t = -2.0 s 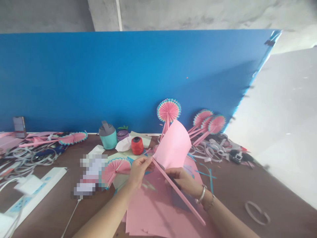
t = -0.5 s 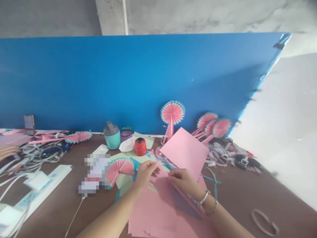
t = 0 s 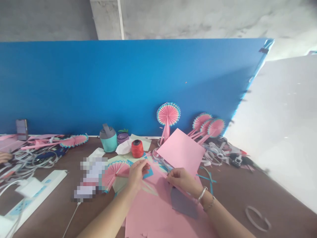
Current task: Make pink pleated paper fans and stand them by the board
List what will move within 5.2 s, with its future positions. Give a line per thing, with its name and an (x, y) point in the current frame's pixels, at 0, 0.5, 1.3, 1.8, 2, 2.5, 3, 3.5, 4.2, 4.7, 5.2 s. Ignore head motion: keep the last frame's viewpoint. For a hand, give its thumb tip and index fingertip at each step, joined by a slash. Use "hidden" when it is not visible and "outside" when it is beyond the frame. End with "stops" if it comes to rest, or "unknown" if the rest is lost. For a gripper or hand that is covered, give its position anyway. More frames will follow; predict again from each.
pink paper sheet: (181, 151) (181, 151) (181, 151) (184, 150) (186, 149) (187, 148) (188, 147) (163, 159) (162, 165) stops
folded pink paper strip: (165, 175) (150, 156) (151, 160) (149, 158) (152, 159) (154, 162) (155, 162) hidden hidden hidden hidden
black-handled scissors: (172, 177) (172, 176) (194, 185) hidden hidden hidden hidden (197, 181) stops
left hand: (147, 159)/(146, 162) (134, 153)/(131, 154) (132, 156)/(135, 154) (131, 155)/(134, 153) (136, 157)/(137, 154) (141, 163)/(143, 160) (158, 179)/(162, 173) (154, 176)/(158, 174) (151, 182)/(151, 188) (148, 180)/(149, 185) (147, 180)/(149, 185)
right hand: (167, 179)/(171, 184) (176, 167)/(176, 166) (195, 172)/(193, 171) (178, 167)/(180, 167) (177, 165)/(180, 166) (182, 164)/(182, 166) (184, 160)/(182, 162) (165, 177)/(165, 180) (176, 186)/(175, 188) (176, 180)/(178, 187) (176, 180)/(179, 187)

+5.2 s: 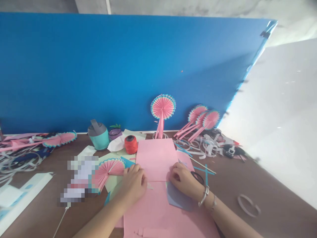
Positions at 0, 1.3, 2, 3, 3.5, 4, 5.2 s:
black-handled scissors: (193, 175) (188, 171) (195, 176) stops
left hand: (142, 177)/(144, 182) (132, 183)/(147, 174) (153, 183)/(154, 187) (150, 174)/(152, 178) (147, 187)/(153, 183) (146, 189)/(153, 179) (139, 184)/(144, 183)
right hand: (171, 175)/(175, 181) (181, 177)/(186, 158) (166, 180)/(167, 183) (168, 174)/(168, 176) (166, 183)/(167, 186) (172, 186)/(169, 189) (181, 177)/(178, 181)

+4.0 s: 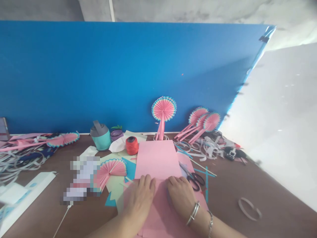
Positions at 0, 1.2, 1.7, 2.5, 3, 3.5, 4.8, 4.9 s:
left hand: (146, 190)/(153, 180) (139, 185)/(144, 184) (141, 182)/(146, 184) (146, 177)/(151, 181) (148, 177)/(152, 178) (149, 184)/(154, 182) (141, 179)/(145, 181) (144, 179)/(147, 183)
right hand: (172, 187)/(169, 190) (181, 179)/(178, 183) (171, 182)/(171, 184) (171, 176)/(170, 180) (170, 175)/(169, 178) (168, 185)/(167, 185) (177, 180)/(176, 182) (177, 180)/(176, 182)

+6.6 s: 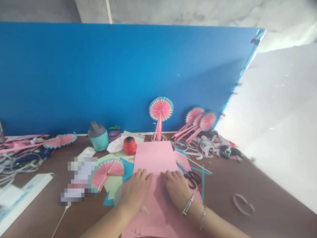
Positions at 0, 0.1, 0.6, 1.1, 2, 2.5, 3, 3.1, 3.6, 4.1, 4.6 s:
pink paper sheet: (155, 158) (155, 158) (155, 158) (154, 158) (154, 158) (154, 158) (155, 158) (155, 158) (155, 158) (150, 153) (157, 150)
left hand: (144, 182)/(151, 175) (142, 182)/(150, 175) (136, 182)/(143, 178) (140, 178)/(145, 179) (139, 179)/(146, 180) (144, 174)/(147, 176) (143, 180)/(156, 172) (142, 180)/(154, 172) (132, 182)/(138, 184) (159, 177)/(159, 181) (150, 164)/(151, 166)
right hand: (168, 181)/(162, 175) (171, 180)/(165, 176) (175, 178)/(172, 180) (171, 176)/(172, 179) (170, 176)/(167, 178) (167, 174)/(166, 176) (165, 180)/(159, 173) (167, 181)/(161, 175) (175, 176)/(174, 179) (173, 173)/(168, 173) (190, 175)/(187, 171)

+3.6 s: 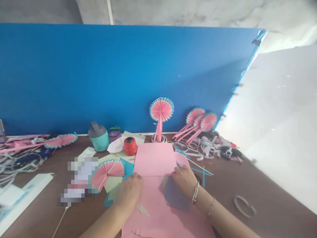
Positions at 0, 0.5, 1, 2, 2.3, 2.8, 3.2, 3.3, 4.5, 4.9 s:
pink paper sheet: (155, 159) (150, 154) (157, 150) (139, 136) (141, 136) (141, 139) (142, 140) stops
black-handled scissors: (187, 174) (188, 173) (189, 173) (172, 188) (170, 184) (165, 181) stops
left hand: (132, 183)/(138, 185) (159, 178)/(159, 182) (150, 164)/(151, 167) (142, 157)/(144, 161) (143, 158)/(145, 164) (144, 159)/(146, 165) stops
right hand: (175, 177)/(174, 180) (174, 174)/(168, 174) (190, 176)/(188, 172) (180, 199)/(172, 189) (172, 192)/(168, 185) (168, 191)/(166, 184) stops

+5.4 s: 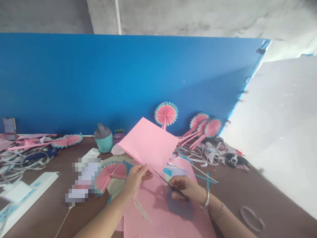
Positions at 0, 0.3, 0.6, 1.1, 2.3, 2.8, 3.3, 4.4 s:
pink paper sheet: (149, 145) (148, 150) (150, 153) stops

